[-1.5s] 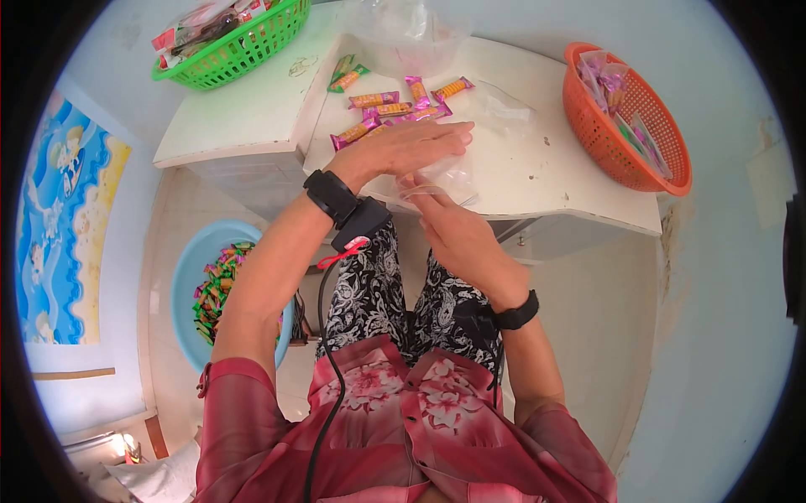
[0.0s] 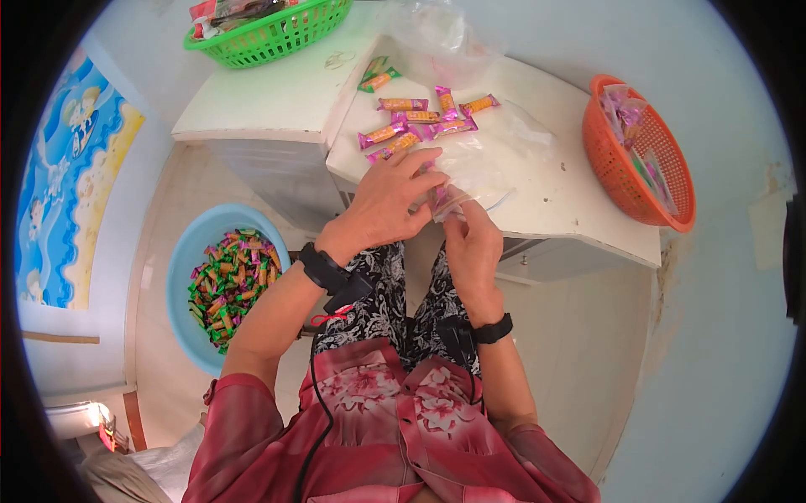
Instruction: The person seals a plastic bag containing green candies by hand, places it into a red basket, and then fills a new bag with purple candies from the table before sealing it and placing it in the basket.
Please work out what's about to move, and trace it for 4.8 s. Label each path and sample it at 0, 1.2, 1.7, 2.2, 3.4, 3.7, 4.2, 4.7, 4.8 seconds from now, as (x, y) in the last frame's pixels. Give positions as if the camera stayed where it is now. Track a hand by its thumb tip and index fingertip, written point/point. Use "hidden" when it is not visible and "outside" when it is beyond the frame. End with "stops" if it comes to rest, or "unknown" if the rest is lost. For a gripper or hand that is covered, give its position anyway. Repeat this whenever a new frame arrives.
clear zip bag: (469, 179) (451, 179) (455, 179) (478, 197) (471, 183) (473, 183) (479, 193) stops
purple wrapped candy: (441, 199) (439, 176) stops
purple wrapped candy: (453, 127) (447, 128) (486, 118) (518, 236) (465, 181) stops
purple wrapped candy: (395, 146) (395, 146) (395, 146) (395, 146) (395, 146) (395, 146) (400, 146) (454, 188) (481, 232)
left hand: (421, 202)/(442, 176) (402, 194)/(425, 147) (400, 189)/(419, 145) (467, 227)/(466, 195) (447, 218)/(453, 208) (451, 221)/(456, 213) (384, 162)/(383, 141) (414, 193)/(425, 169) (440, 223)/(457, 203)
right hand: (453, 220)/(451, 192) (478, 128)/(466, 116) (498, 134)/(505, 123) (521, 260)/(531, 248) (468, 221)/(477, 209) (474, 207)/(475, 201) (488, 233)/(495, 225) (491, 245)/(506, 223) (490, 250)/(507, 223)

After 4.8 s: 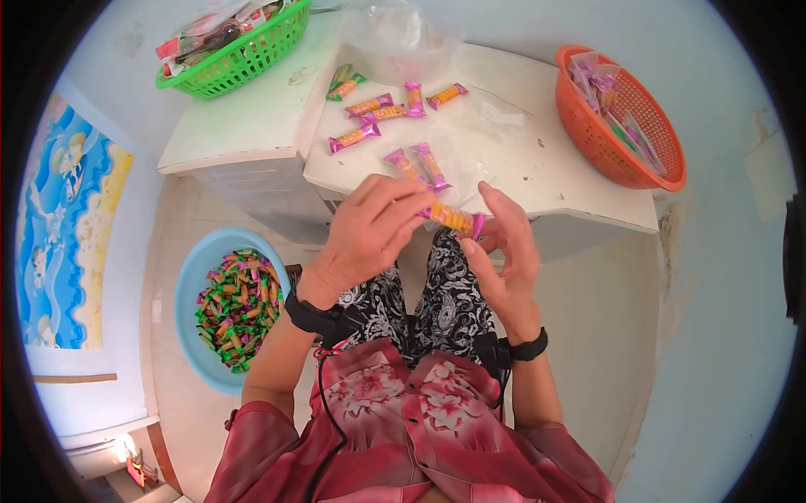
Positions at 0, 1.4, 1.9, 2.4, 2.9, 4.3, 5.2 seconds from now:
clear zip bag: (441, 176) (439, 164) (436, 176) (435, 175) (438, 176) (456, 167) (445, 175)
purple wrapped candy: (452, 219) (456, 162) (440, 156) stops
purple wrapped candy: (354, 137) (354, 137) (354, 137) (354, 137) (352, 131) (500, 189) (441, 140)
left hand: (413, 216)/(425, 194) (447, 195)/(449, 189) (386, 180)/(388, 143) (376, 173)/(381, 128) (341, 154)/(345, 121) (460, 185)/(481, 150) (418, 147)/(414, 106)
right hand: (466, 236)/(478, 206) (472, 193)/(469, 178) (473, 185)/(469, 175) (470, 183)/(468, 177) (485, 213)/(490, 198) (495, 217)/(503, 190) (477, 182)/(477, 171)

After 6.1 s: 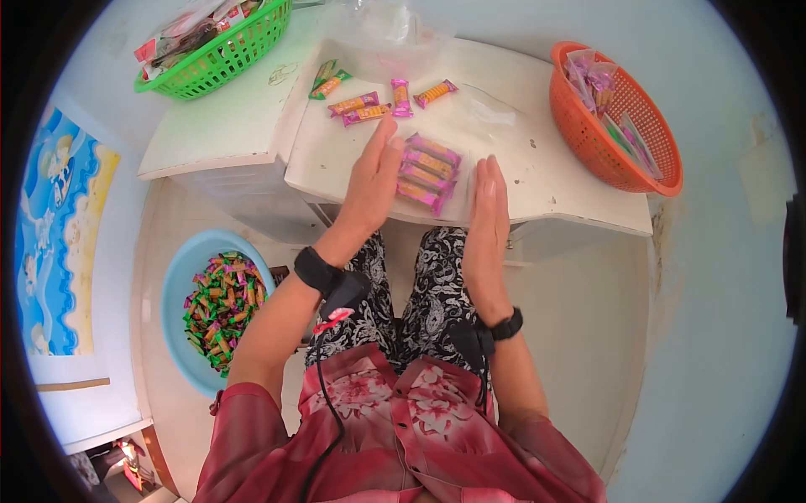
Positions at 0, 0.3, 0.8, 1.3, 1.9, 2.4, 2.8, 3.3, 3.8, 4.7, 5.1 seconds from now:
clear zip bag: (435, 179) (431, 175) (420, 173) (453, 180) (445, 179) (418, 169) stops
purple wrapped candy: (366, 113) (366, 113) (366, 113) (366, 113) (366, 113) (366, 113) (366, 113) (359, 116) (415, 248) (442, 236) (443, 233)
left hand: (398, 139)/(386, 117) (364, 124)/(362, 112) (364, 125)/(370, 114) (445, 174)/(441, 143) (436, 179)/(443, 127) (384, 208)/(375, 158) (358, 151)/(363, 113) (345, 132)/(344, 115) (385, 252)/(403, 228) (382, 212)/(383, 205) (386, 214)/(386, 208)
right hand: (494, 182)/(489, 158) (498, 145)/(495, 128) (467, 137)/(472, 120) (461, 170)/(474, 151) (456, 194)/(463, 178) (477, 180)/(482, 157) (482, 200)/(488, 172) (487, 203)/(493, 178) (430, 269)/(427, 237) (456, 261)/(466, 240) (456, 259)/(468, 238)

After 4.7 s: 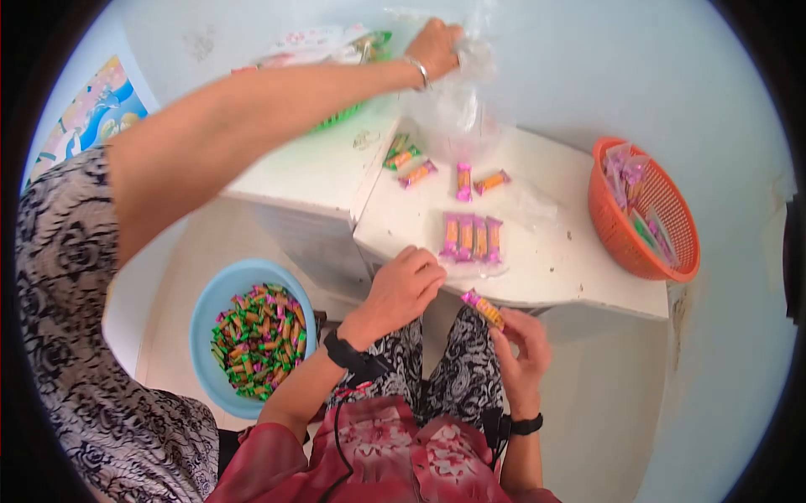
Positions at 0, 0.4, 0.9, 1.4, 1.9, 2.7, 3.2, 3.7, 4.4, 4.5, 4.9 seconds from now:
purple wrapped candy: (485, 309) (486, 307) (489, 305) (477, 287) (455, 242) (450, 232) stops
purple wrapped candy: (491, 181) (491, 181) (491, 181) (491, 181) (491, 181) (491, 181) (491, 181) (485, 185) (518, 197) (534, 220) (498, 299)
left hand: (437, 282)/(439, 276) (441, 284)/(441, 279) (440, 280)/(440, 275) (442, 265)/(443, 259) (447, 267)/(450, 258) (444, 271)/(445, 263) (445, 269)/(446, 261) (446, 270)/(447, 263) (460, 284)/(452, 256) (459, 280)/(455, 254) (455, 265)/(460, 257)
right hand: (493, 332)/(504, 315) (494, 330)/(507, 314) (494, 333)/(506, 313) (486, 314)/(494, 295) (464, 271)/(469, 257) (463, 271)/(462, 257) (515, 256)/(514, 245) (497, 196)/(484, 186) (517, 200)/(508, 190) (528, 225)/(527, 210) (504, 328)/(521, 311)

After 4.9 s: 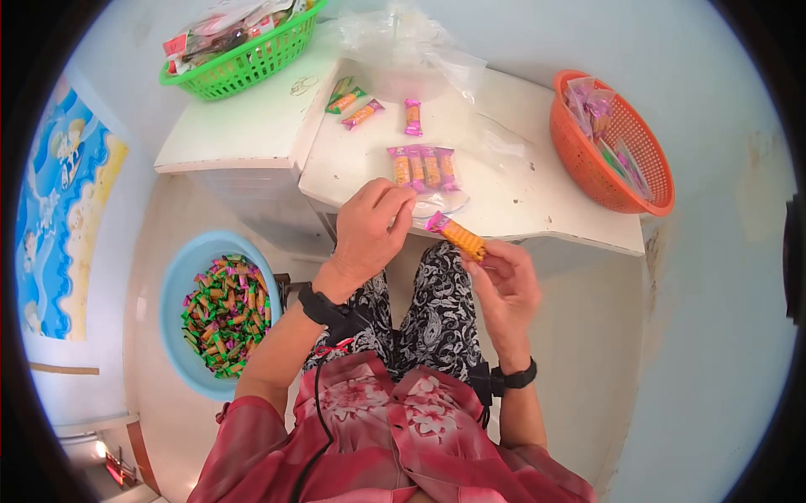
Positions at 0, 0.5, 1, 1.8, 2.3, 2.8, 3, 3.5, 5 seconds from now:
clear zip bag: (426, 179) (427, 176) (421, 173) (424, 175) (424, 175) (424, 175) (424, 175) (424, 175) (431, 162)
purple wrapped candy: (458, 235) (434, 192) (419, 167) (422, 167) (422, 167) (422, 167) (422, 167) (422, 167) hidden
purple wrapped candy: (361, 114) (361, 114) (361, 114) (367, 109) (367, 115) (443, 205) (444, 226) (478, 248) (437, 161)
left hand: (408, 202)/(411, 193) (414, 200)/(413, 194) (410, 200)/(410, 191) (367, 136)/(364, 114) (354, 132)/(352, 118) (410, 205)/(432, 188) (415, 226)/(439, 214) (424, 231)/(427, 199) (434, 188)/(432, 179)
right hand: (469, 267)/(485, 246) (436, 220)/(450, 206) (431, 200)/(432, 193) (446, 232)/(449, 222) (457, 247)/(455, 237) (466, 233)/(478, 201) (465, 254)/(471, 230) (497, 267)/(509, 252) (443, 200)/(444, 184)

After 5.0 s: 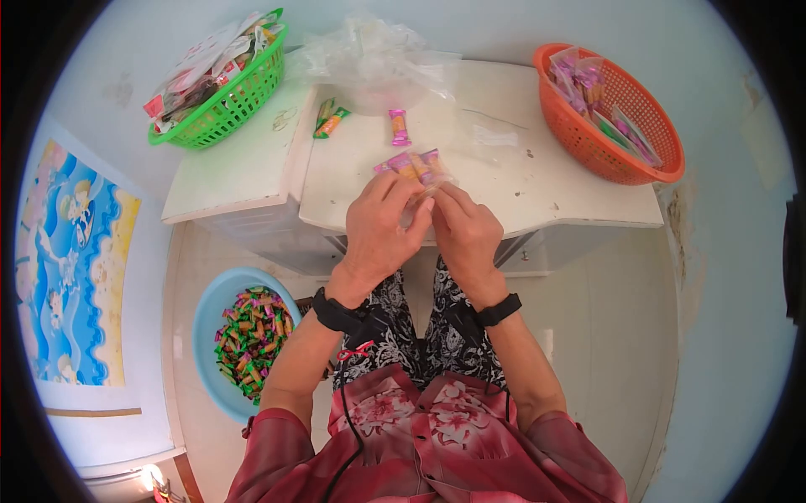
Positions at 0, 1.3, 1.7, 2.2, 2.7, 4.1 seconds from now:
clear zip bag: (416, 172) (420, 194) (420, 194) (440, 188) (443, 186) (413, 188)
purple wrapped candy: (421, 170) (409, 183) stops
purple wrapped candy: (399, 127) (429, 164) (442, 268) (471, 230) (450, 196) (434, 170)
left hand: (423, 198)/(418, 189) (398, 172)/(399, 160) (418, 267)/(423, 254) (426, 212)/(432, 187) (432, 187)/(429, 182) (393, 226)/(391, 185)
right hand: (437, 207)/(434, 191) (486, 238)/(494, 207) (469, 281)/(466, 263) (489, 252)/(491, 241) (466, 218)/(468, 210) (452, 206)/(446, 170)

